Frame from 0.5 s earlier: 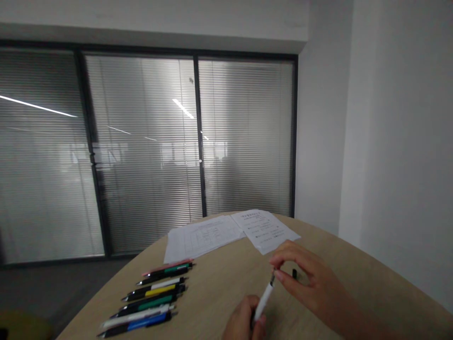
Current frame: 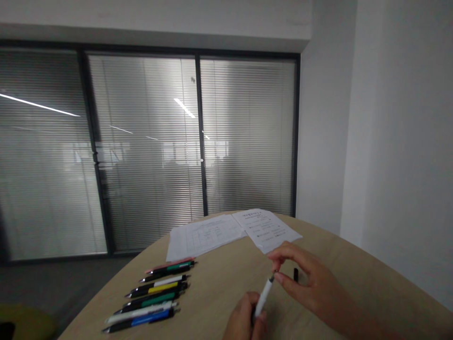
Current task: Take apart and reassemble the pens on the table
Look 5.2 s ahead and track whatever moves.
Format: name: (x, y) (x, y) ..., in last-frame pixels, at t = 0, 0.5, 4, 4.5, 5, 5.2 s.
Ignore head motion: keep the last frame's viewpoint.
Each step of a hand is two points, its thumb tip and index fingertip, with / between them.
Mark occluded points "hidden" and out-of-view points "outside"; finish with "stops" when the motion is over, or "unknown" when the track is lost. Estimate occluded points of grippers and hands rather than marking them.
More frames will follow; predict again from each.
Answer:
black rubber pen grip: (296, 275) (296, 275) (279, 289) (267, 279) stops
silver pen tip cone: hidden (292, 285) hidden hidden (290, 253) (287, 262)
right hand: (281, 273)/(269, 264) (282, 268)/(267, 253) (289, 298)/(271, 285) (295, 288)/(285, 283) (290, 257)/(286, 254) (289, 268)/(284, 267)

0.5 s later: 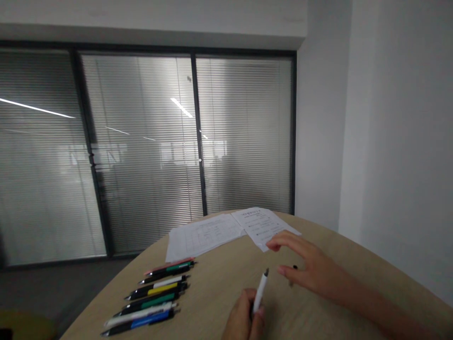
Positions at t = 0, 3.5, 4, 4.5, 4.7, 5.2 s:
black rubber pen grip: (294, 269) (278, 287) (267, 278) (268, 278) (269, 279) (272, 284)
silver pen tip cone: (291, 282) hidden hidden (289, 251) (285, 260) (282, 269)
right hand: (280, 266)/(266, 251) (289, 295)/(270, 284) (295, 286)/(285, 281) (288, 255)/(284, 252) (288, 266)/(283, 265) (284, 273)/(276, 274)

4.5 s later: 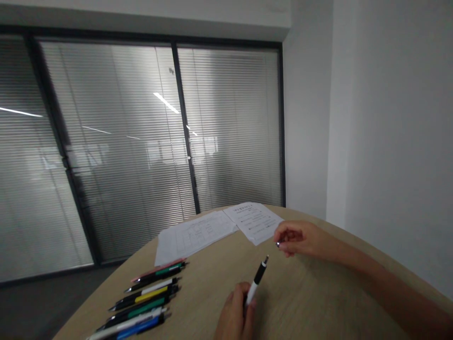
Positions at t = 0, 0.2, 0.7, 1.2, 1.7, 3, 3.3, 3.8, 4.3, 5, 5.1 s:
white pen with black clicker: (252, 292) (253, 292) (255, 295) (255, 293) (255, 295) stops
black rubber pen grip: (260, 273) (260, 274) (264, 278) (265, 276) (266, 277) (268, 279) stops
silver pen tip cone: (278, 245) (275, 254) (272, 263) (274, 263) (276, 264) (277, 270) stops
left hand: (250, 299)/(254, 295) (250, 300)/(255, 297) (250, 302)/(257, 299) (251, 302)/(257, 297) (251, 302)/(257, 297) (250, 305)/(257, 300) (251, 307)/(259, 304) (251, 306)/(259, 302) stops
right hand: (278, 249)/(274, 246) (277, 260)/(273, 260) (274, 267)/(266, 268) (277, 266)/(269, 269) (281, 266)/(272, 270) (281, 271)/(272, 275) (281, 276)/(274, 280) (270, 267)/(289, 287) (288, 274)/(274, 269) (282, 277)/(271, 268) (285, 273)/(277, 272)

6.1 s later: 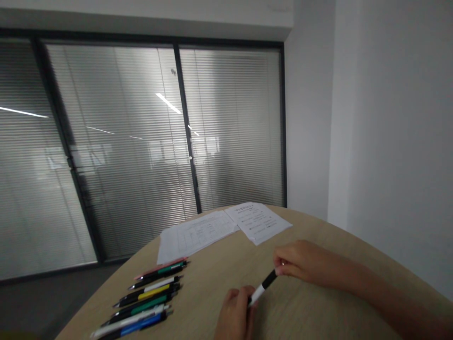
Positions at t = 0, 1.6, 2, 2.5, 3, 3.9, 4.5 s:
white pen with black clicker: (257, 295) (268, 255) (272, 257) (277, 250) (288, 253) (289, 251) (290, 250)
black rubber pen grip: (269, 280) (272, 274) (275, 270) (281, 266) (289, 271) (291, 270) (291, 268)
silver pen tip cone: hidden (276, 290) (279, 287) (285, 281) (290, 284) (292, 281) (292, 279)
left hand: (248, 304)/(257, 297) (243, 286)/(240, 279) (246, 287)/(243, 280) (248, 291)/(246, 284) (248, 291)/(248, 287) (251, 301)/(255, 299) (252, 308)/(259, 312)
right hand: (279, 270)/(279, 274) (265, 246)/(259, 229) (268, 247)/(264, 224) (272, 239)/(266, 229) (281, 219)/(291, 240) (288, 215)/(295, 239) (288, 215)/(295, 238)

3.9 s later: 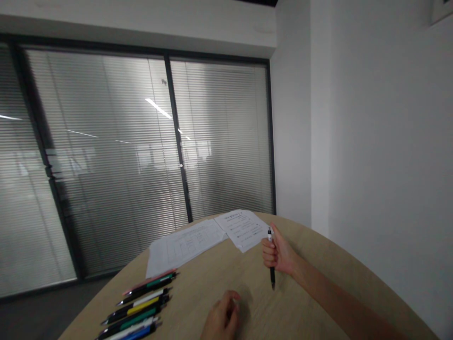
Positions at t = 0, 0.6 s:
left hand: (237, 307)/(241, 304) (238, 313)/(244, 316)

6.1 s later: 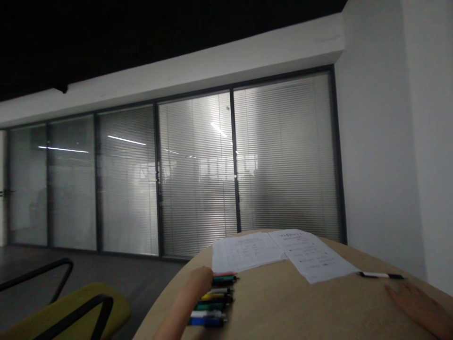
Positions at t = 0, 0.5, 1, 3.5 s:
white pen with black grip: (216, 291) (215, 289) (243, 271) (296, 301)
left hand: (211, 281)/(212, 285) (221, 285)/(220, 291) (244, 279)/(241, 276) (301, 312)/(304, 305)

